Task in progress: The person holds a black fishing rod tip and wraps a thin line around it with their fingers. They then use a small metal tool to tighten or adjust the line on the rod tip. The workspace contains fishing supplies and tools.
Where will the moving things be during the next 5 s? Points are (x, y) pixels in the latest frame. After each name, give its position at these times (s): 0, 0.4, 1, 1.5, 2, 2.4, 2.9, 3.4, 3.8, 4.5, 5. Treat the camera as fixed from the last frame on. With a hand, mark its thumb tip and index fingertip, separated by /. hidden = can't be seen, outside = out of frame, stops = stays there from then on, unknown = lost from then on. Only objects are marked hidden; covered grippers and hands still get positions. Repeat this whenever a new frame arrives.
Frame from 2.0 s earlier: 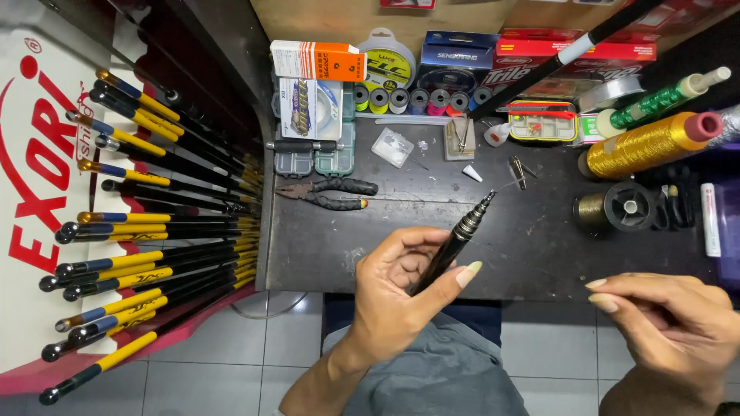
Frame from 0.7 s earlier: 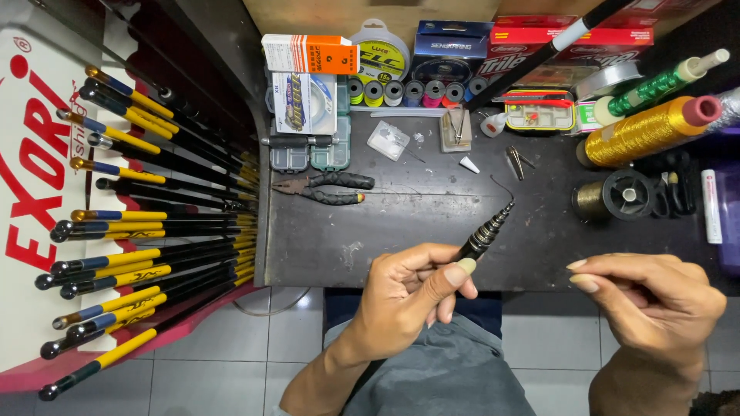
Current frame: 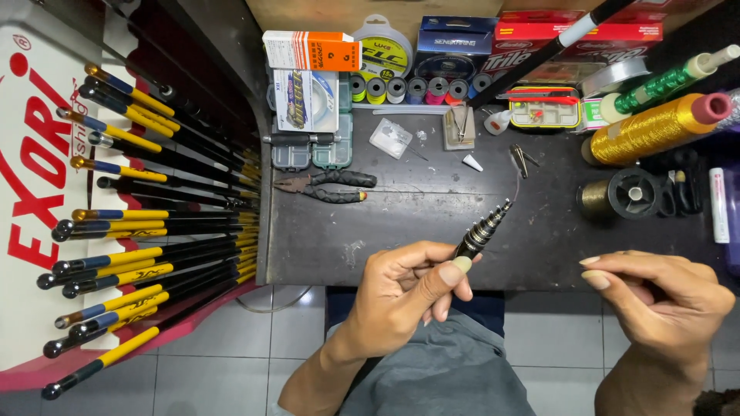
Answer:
black telescopic fishing rod: (458, 261) (457, 264) (464, 269) (465, 268) (467, 275) (471, 277) (477, 279) (482, 279) (486, 286) (485, 281) (443, 259)
thin wrapping line: (546, 236) (550, 241) (553, 242) (551, 242) (551, 248) (548, 249) (547, 250) (547, 248) (548, 253) (533, 247) (495, 203)
left hand: (457, 267)/(476, 264) (477, 283)/(459, 266) (481, 287)/(462, 276) (466, 276)/(472, 278) (482, 293)/(466, 282) (473, 281)/(490, 284) (481, 283)/(494, 295) (489, 286)/(502, 288) (499, 306)/(496, 293) (499, 283)/(497, 262) (452, 259)/(447, 240)
right hand: (586, 269)/(597, 258) (594, 278)/(605, 266) (592, 276)/(605, 269) (585, 276)/(598, 265) (582, 277)/(596, 267) (574, 278)/(587, 270) (564, 277)/(576, 267) (556, 282)/(569, 271) (548, 285)/(562, 271) (536, 274)/(545, 266) (547, 260)/(512, 214)

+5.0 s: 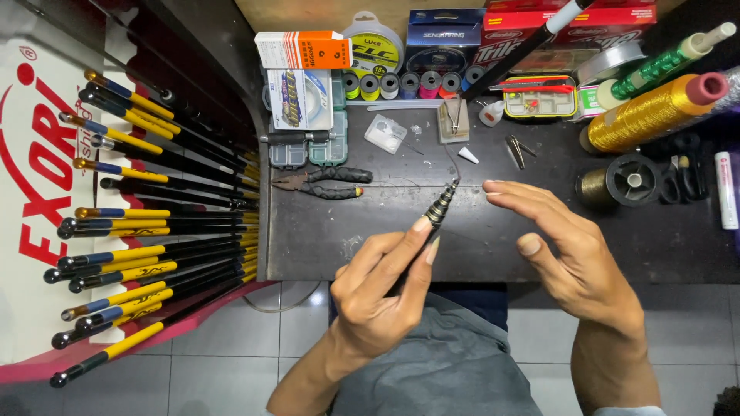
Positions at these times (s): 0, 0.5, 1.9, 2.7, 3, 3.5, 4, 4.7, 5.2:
black telescopic fishing rod: (419, 244) (374, 228) (396, 241) (401, 241) (417, 255) (429, 270) (446, 291) (386, 232) (399, 237)
thin wrapping line: (473, 188) (446, 187) (447, 188) (459, 209) (480, 187) (384, 184) (390, 192) (483, 182) hidden
left hand: (429, 244)/(421, 224) (389, 232)/(376, 211) (408, 243)/(399, 223) (412, 242)/(404, 223) (433, 255)/(427, 234) (442, 275)/(435, 252) (455, 307)/(457, 265) (399, 243)/(387, 219) (412, 246)/(401, 222)
right hand: (524, 242)/(492, 199) (491, 219)/(484, 204) (492, 232)/(462, 197) (491, 229)/(489, 235) (511, 172)/(511, 182) (395, 162)/(403, 177) (405, 196)/(409, 201) (563, 190)/(549, 186) (543, 175)/(557, 150)

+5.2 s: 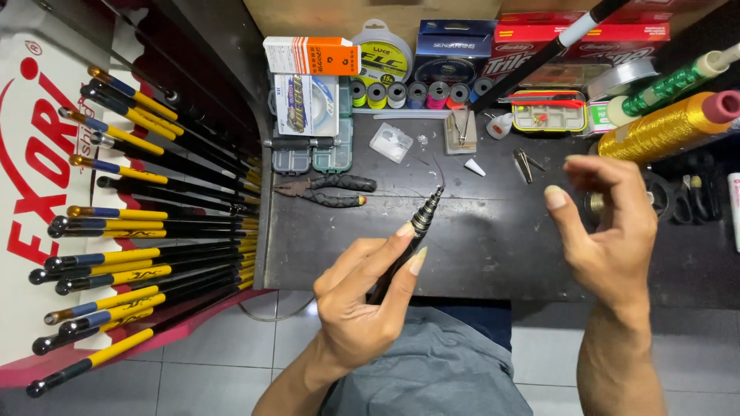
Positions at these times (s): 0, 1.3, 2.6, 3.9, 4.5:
black telescopic fishing rod: (404, 247) (405, 241) (434, 240) (427, 240) (431, 249)
thin wrapping line: hidden hidden (483, 197) (515, 185) (517, 192)
left hand: (416, 257)/(406, 231) (414, 248)/(406, 227) (434, 241)/(441, 228) (430, 259)/(426, 219) (446, 268)/(428, 256)
right hand: (555, 188)/(572, 162) (483, 321)/(444, 294) (508, 215)/(493, 219) (549, 242)/(561, 188) (556, 249)/(559, 195)

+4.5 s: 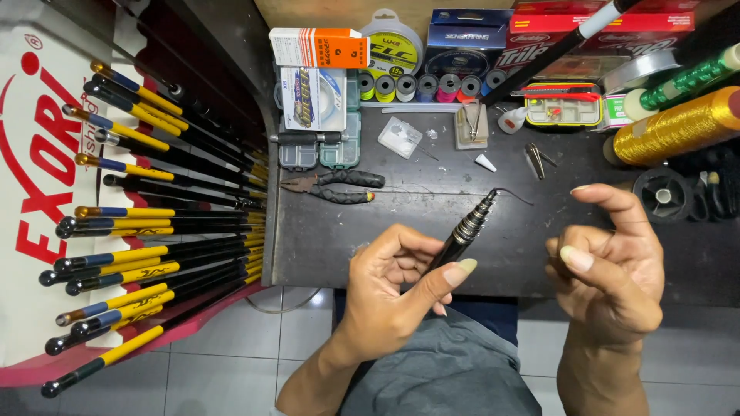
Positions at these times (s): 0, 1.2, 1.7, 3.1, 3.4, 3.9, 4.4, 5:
black telescopic fishing rod: (447, 253) (458, 257) (464, 262) (482, 266) (480, 260) (430, 258) (439, 255) (443, 282)
thin wrapping line: (536, 193) (540, 199) (537, 203) (539, 205) (527, 202) (482, 192) hidden hidden
left hand: (464, 273)/(444, 260) (452, 266)/(467, 263) (458, 266)/(481, 266) (498, 271)/(484, 244) (491, 266)/(490, 243) (440, 262)/(433, 244) (446, 255)/(446, 237) (453, 286)/(450, 268)
right hand: (577, 253)/(581, 196) (568, 253)/(578, 205) (565, 258)/(566, 206) (551, 251)/(552, 203) (540, 250)/(537, 206) (524, 228)/(510, 198) (589, 307)/(545, 223) (579, 173)/(498, 193)

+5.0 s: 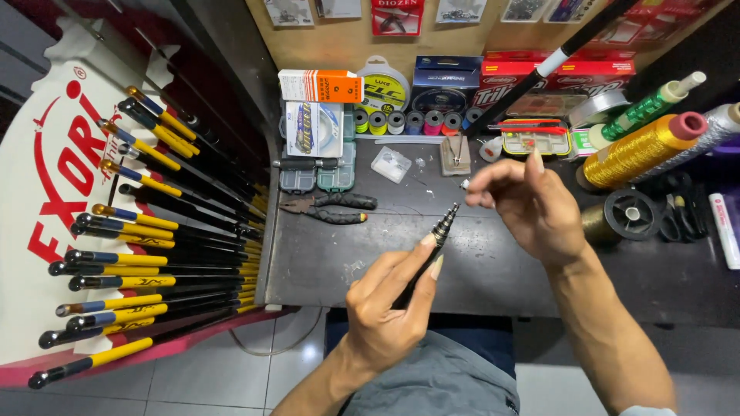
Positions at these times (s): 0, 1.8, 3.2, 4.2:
black telescopic fishing rod: (423, 257) (391, 229) (410, 245) (386, 234)
left hand: (433, 263)/(428, 239) (399, 237)/(392, 216) (415, 253)/(410, 230) (394, 241)/(387, 220)
right hand: (534, 161)/(472, 186) (705, 299)/(711, 312) (475, 241)/(431, 223) (458, 238)/(414, 212)

